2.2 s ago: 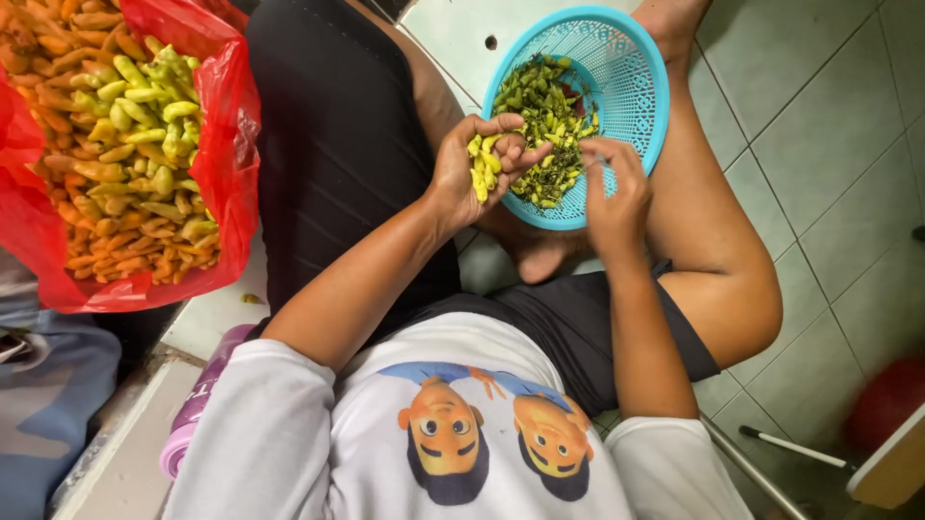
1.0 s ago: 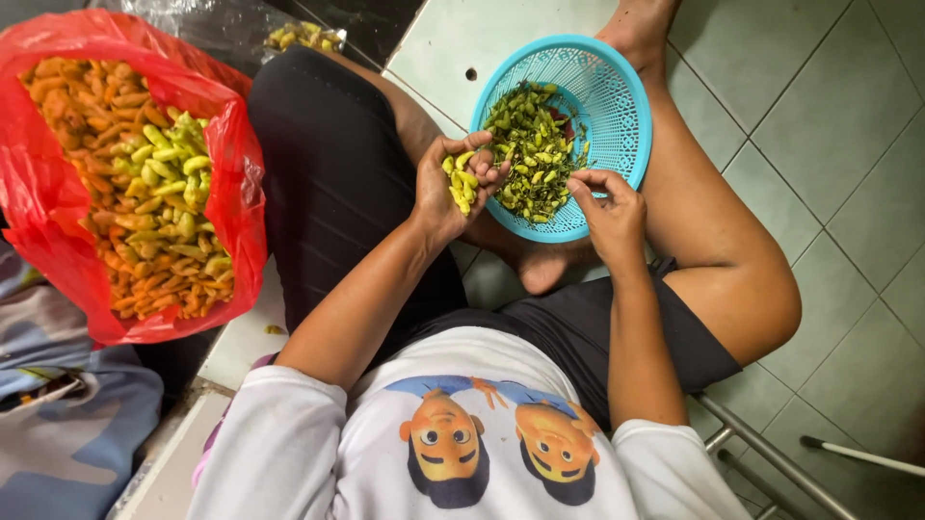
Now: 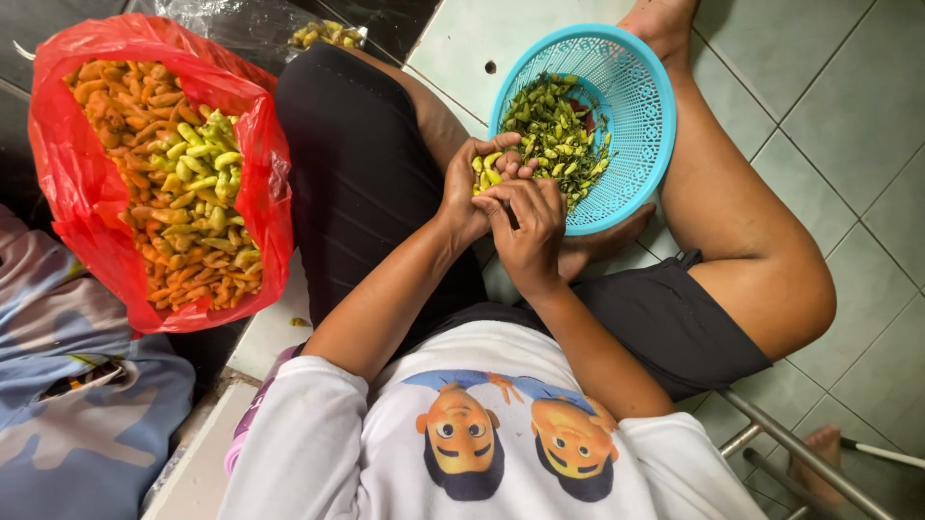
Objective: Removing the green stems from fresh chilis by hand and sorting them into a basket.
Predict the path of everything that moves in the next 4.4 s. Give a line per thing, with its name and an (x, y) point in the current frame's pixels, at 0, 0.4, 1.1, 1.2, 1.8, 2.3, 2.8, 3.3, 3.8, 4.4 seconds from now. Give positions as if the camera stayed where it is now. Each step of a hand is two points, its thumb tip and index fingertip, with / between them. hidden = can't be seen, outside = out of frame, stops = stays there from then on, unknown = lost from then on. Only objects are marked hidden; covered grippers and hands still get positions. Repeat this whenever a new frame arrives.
handful of pale green chilis: (486, 170) (491, 183) (492, 182) (489, 182) (497, 176) (483, 191) (479, 183) stops
small green chili: hidden hidden (545, 195) (501, 214) hidden hidden hidden hidden hidden hidden
small green chili: hidden hidden hidden hidden hidden hidden hidden (559, 179) (576, 187) (477, 207)
left hand: (493, 144)/(517, 136) (499, 146)/(522, 138) (495, 145)/(519, 138) (493, 145)/(518, 138) (506, 160)/(528, 152) (493, 155)/(508, 149) (487, 144)/(501, 139) (490, 143)/(507, 135) stops
right hand: (474, 198)/(485, 197) (581, 166)/(579, 157) (549, 201)/(553, 191) (506, 216)/(514, 211) (477, 222)/(487, 219) (600, 160)/(602, 128) (566, 187)/(570, 168) (558, 184)/(565, 172) (586, 182)/(585, 172) (471, 214)/(483, 212)

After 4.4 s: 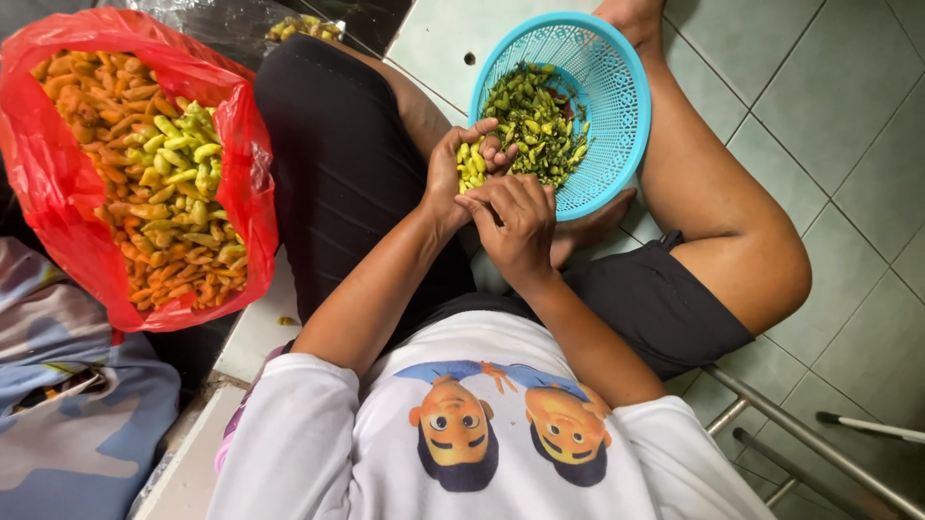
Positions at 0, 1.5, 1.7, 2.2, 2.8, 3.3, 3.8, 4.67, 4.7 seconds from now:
small green chili: hidden (530, 137) (561, 120) (473, 187) hidden hidden hidden hidden hidden
left hand: (476, 133)/(494, 124) (466, 118)/(478, 107) (469, 117)/(485, 108) (475, 128)/(491, 121) (471, 126)/(484, 116) (468, 127)/(480, 120) (462, 127)/(477, 120) (476, 125)/(496, 118) (479, 126)/(499, 118)
right hand: (459, 195)/(470, 192) (530, 137)/(536, 134) (565, 123)/(567, 119) (471, 181)/(488, 182) (544, 147)/(535, 140) (477, 251)/(466, 241) (476, 257)/(476, 240) (536, 187)/(535, 179) (530, 183)/(528, 173)

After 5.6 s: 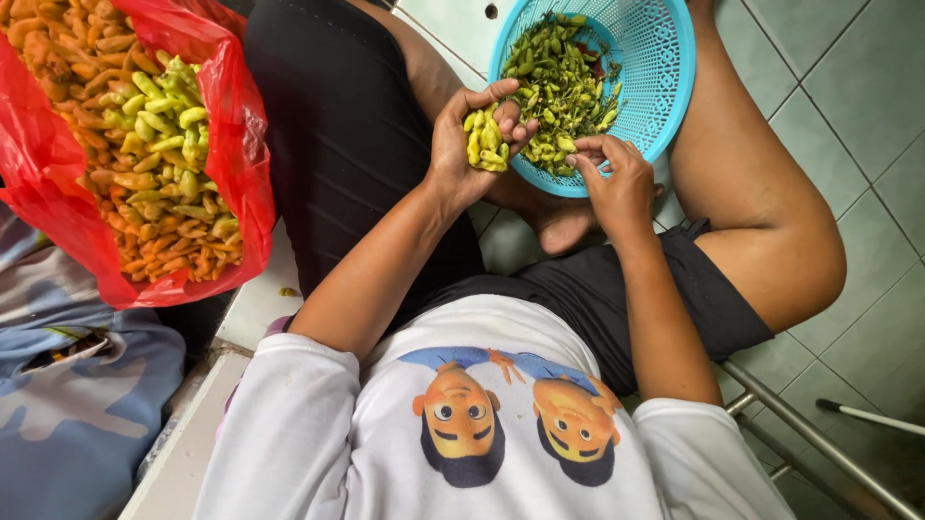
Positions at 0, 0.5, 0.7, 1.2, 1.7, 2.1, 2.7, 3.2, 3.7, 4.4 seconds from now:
small green chili: (571, 159) (586, 139) (547, 168) (472, 178) (470, 171) hidden hidden hidden hidden hidden
left hand: (491, 96)/(513, 87) (489, 97)/(510, 89) (487, 94)/(508, 86) (490, 99)/(507, 92) (486, 97)/(499, 88) (476, 92)/(489, 85) (480, 90)/(501, 84) (476, 94)/(491, 85) (483, 102)/(499, 99) (480, 90)/(489, 86)
right hand: (572, 157)/(576, 151) (592, 148)/(594, 152) (561, 179)/(561, 180) (481, 186)/(490, 196) (547, 184)/(535, 176) (555, 125)/(553, 110) (488, 187)/(499, 189) (484, 178)/(482, 190) (483, 186)/(493, 196) (597, 118)/(586, 96)

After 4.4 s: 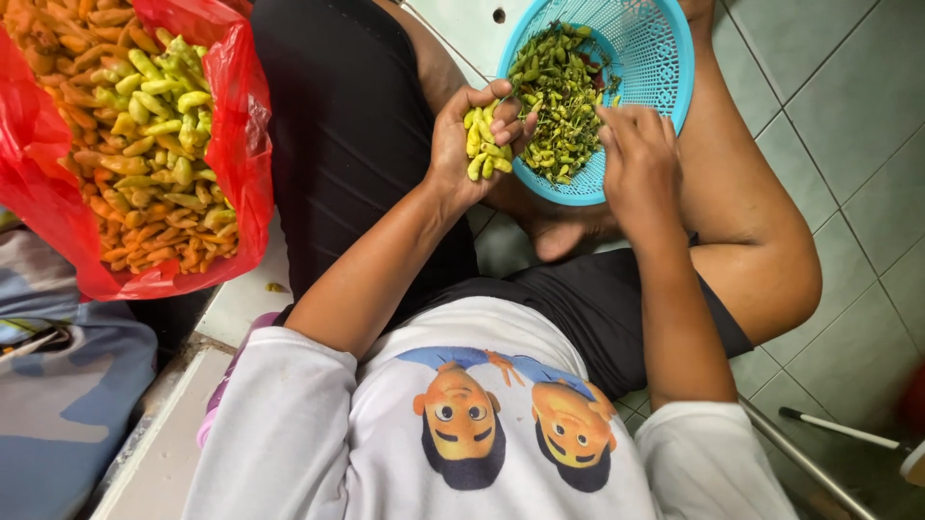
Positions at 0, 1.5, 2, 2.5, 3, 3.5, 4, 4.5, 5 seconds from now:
small green chili: hidden hidden hidden hidden (587, 125) (481, 167) (474, 168) hidden hidden
left hand: (493, 95)/(503, 92) (491, 94)/(507, 92) (494, 98)/(511, 92) (495, 94)/(512, 90) (491, 93)/(518, 84) (488, 96)/(515, 85) (488, 94)/(516, 87) (480, 92)/(509, 80) (486, 89)/(516, 79)
right hand: (607, 130)/(597, 108) (467, 148)/(476, 156) (644, 93)/(632, 69) (560, 62)/(563, 46) (598, 124)/(605, 114) (486, 151)/(499, 155) (465, 187)/(478, 192) (569, 80)/(567, 69) (605, 101)/(607, 110)

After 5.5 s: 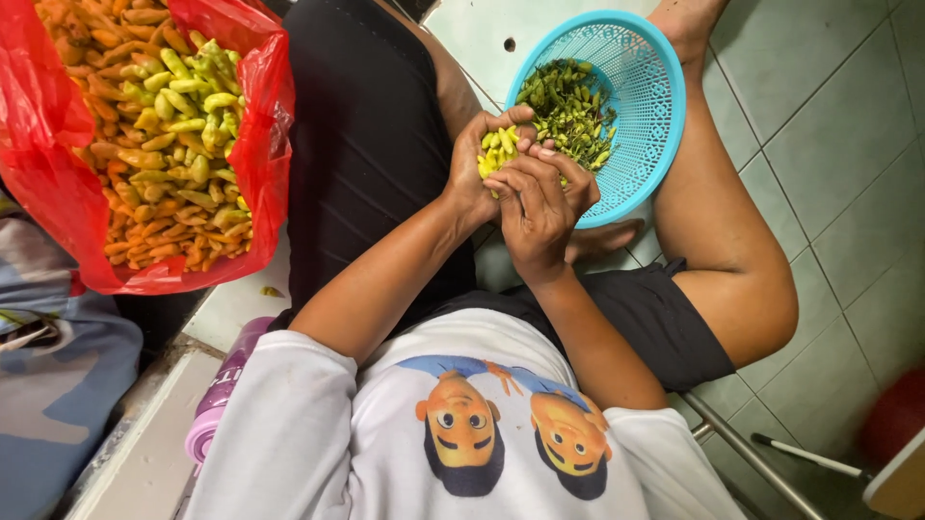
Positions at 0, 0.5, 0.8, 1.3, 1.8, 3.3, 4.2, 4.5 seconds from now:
handful of pale green chilis: (497, 150) (511, 166) (511, 167) (510, 162) (504, 161) (489, 145) (494, 153) (495, 153)
small green chili: hidden hidden hidden hidden hidden (545, 143) (489, 182) (481, 182)
left hand: (505, 120)/(532, 112) (514, 124)/(542, 117) (518, 128)/(552, 118) (518, 132)/(550, 118) (508, 123)/(531, 113) (494, 101)/(505, 94) (497, 113)/(514, 107) (502, 109)/(512, 111)
right hand: (484, 178)/(495, 174) (595, 156)/(600, 153) (533, 190)/(530, 177) (513, 178)/(520, 179) (646, 128)/(646, 115) (535, 152)/(542, 126) (494, 192)/(505, 188) (481, 196)/(490, 200)

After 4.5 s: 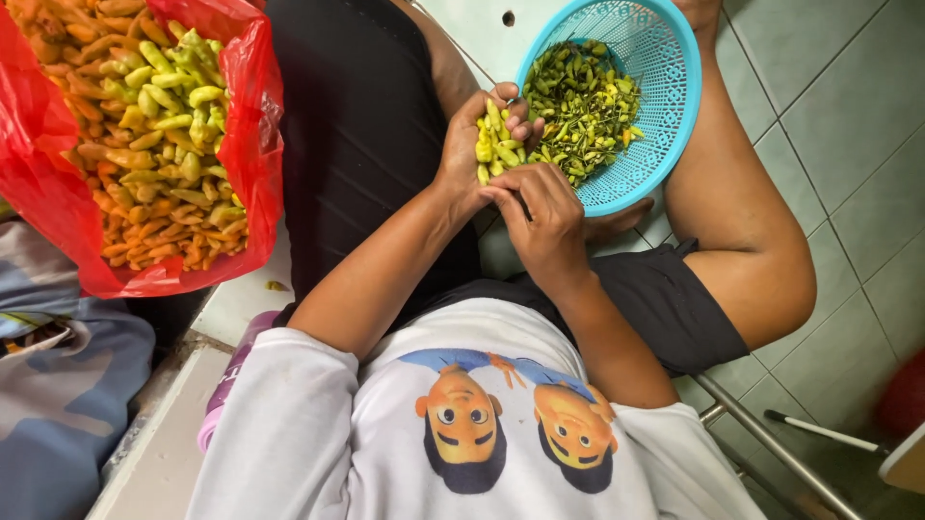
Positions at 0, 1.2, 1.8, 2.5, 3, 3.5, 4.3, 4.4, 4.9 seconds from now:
handful of pale green chilis: (497, 142) (499, 137) (489, 131) (505, 137) (520, 161) (489, 154) hidden hidden hidden
blue plastic basket: (607, 104) (604, 58) (586, 55) (574, 22) stops
left hand: (503, 94)/(513, 96) (508, 94)/(511, 94) (493, 81)/(501, 89) (507, 94)/(517, 93) (521, 108)/(547, 98) (425, 98)/(406, 41) outside (38, 250)/outside (434, 138)/(420, 35)
right hand: (483, 189)/(493, 193) (533, 117)/(533, 124) (542, 148)/(554, 146) (557, 172)/(557, 160) (546, 115)/(543, 120) (504, 104)/(511, 55) (392, 33)/outside (504, 57)/(505, 28) (566, 156)/(557, 151)

